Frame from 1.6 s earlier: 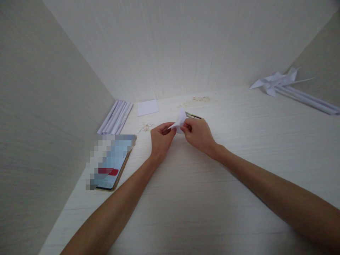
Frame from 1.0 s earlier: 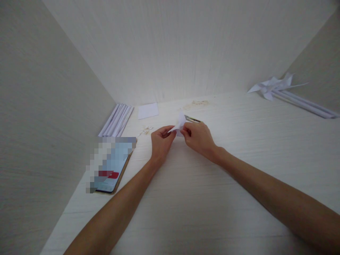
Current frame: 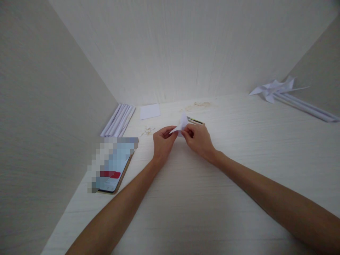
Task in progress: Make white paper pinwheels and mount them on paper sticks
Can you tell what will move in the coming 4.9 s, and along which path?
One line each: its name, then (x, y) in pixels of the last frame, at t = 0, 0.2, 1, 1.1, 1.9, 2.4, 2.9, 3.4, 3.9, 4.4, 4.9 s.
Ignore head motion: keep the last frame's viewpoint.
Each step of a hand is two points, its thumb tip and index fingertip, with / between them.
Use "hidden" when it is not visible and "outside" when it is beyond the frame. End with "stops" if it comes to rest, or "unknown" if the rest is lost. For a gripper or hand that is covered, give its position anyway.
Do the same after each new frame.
left hand: (178, 132)/(178, 127) (180, 131)/(180, 126) (179, 131)/(181, 126) (179, 131)/(181, 128) (180, 131)/(182, 129) (177, 130)/(180, 126) (179, 130)/(180, 126) (181, 132)/(183, 129) (178, 130)/(179, 129) (177, 131)/(179, 131) (181, 132)/(181, 133)

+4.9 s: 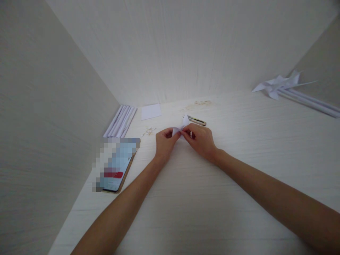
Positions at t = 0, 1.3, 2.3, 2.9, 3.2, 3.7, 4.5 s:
left hand: (182, 131)/(182, 133) (180, 129)/(179, 133) (183, 130)/(184, 128) (182, 129)/(183, 127) (188, 137)/(185, 126) (187, 135)/(185, 125) (182, 136)/(185, 128)
right hand: (183, 132)/(183, 134) (189, 126)/(186, 124) (186, 129)/(185, 126) (186, 127)/(185, 126) (186, 126)/(185, 126) (185, 128)/(185, 126) (184, 132)/(185, 127)

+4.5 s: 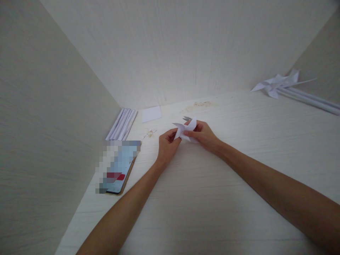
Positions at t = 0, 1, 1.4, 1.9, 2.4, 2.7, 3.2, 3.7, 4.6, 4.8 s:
white paper pinwheel: (185, 130) (187, 122) (190, 121) (185, 124) (184, 123) (186, 122) (192, 121) (192, 120) (196, 118) (195, 119)
rolled white paper stick: hidden hidden hidden hidden hidden hidden hidden hidden (173, 150) (180, 154)
left hand: (182, 137)/(184, 129) (179, 134)/(177, 128) (179, 135)/(178, 128) (190, 137)/(181, 127) (188, 138)/(183, 128) (191, 139)/(184, 128) (191, 148)/(187, 138) (132, 125)/(133, 126) (181, 144)/(179, 134) (182, 138)/(181, 131)
right hand: (183, 134)/(184, 128) (190, 120)/(192, 121) (191, 120)/(194, 120) (183, 126)/(186, 125) (183, 125)/(186, 125) (185, 124)/(189, 122) (190, 122)/(194, 120) (190, 121)/(193, 121) (194, 118)/(199, 119) (194, 121)/(199, 122)

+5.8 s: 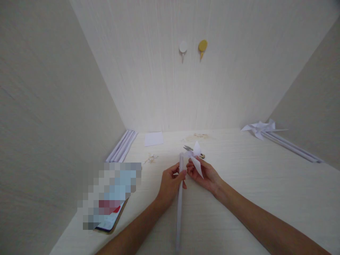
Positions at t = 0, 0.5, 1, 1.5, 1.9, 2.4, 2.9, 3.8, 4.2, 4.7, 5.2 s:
white paper pinwheel: (195, 157) (194, 155) (194, 155) (192, 156) (191, 157) (190, 156) (172, 150) (247, 131) (252, 130) (249, 128) (249, 128)
rolled white paper stick: (180, 200) (177, 200) (177, 200) (176, 201) (175, 202) (179, 204) (185, 197) (291, 157) (286, 146) (280, 147) (280, 147)
left hand: (187, 170)/(188, 166) (185, 169)/(190, 172) (185, 169)/(191, 169) (186, 170)/(192, 166) (187, 170)/(193, 169) (188, 169)/(192, 164) (178, 163)/(176, 157) (187, 170)/(182, 161) (187, 171)/(184, 163) (187, 171)/(184, 164) (189, 173)/(187, 167)
right hand: (193, 156)/(194, 158) (193, 155)/(193, 156) (193, 155)/(193, 156) (192, 156)/(193, 156) (192, 158)/(193, 158) (192, 157)/(194, 157) (188, 170)/(195, 173) (276, 162)/(282, 163) (280, 155)/(285, 155) (279, 153)/(283, 152) (267, 145)/(271, 144)

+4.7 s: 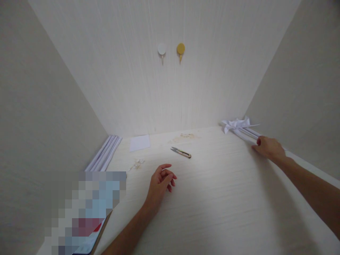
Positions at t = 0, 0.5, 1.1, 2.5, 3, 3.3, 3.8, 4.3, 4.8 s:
square white paper sheet: (140, 142) (140, 142) (140, 142) (162, 141) (176, 203) (177, 198) (177, 185) (176, 170) (176, 171)
left hand: (174, 174)/(171, 166) (175, 175)/(173, 169) (155, 157)/(157, 155) (154, 141)/(156, 146) (170, 194)/(165, 190) (168, 194)/(167, 178) (165, 192)/(169, 184) (169, 179)/(169, 179) (165, 174)/(168, 177)
right hand: (254, 146)/(257, 146) (244, 141)/(246, 140) (195, 185)/(200, 185) (194, 181)/(195, 178) (191, 198)/(183, 184) (191, 196)/(186, 192) (190, 187)/(187, 181) (187, 172)/(188, 176) (187, 176)/(189, 177)

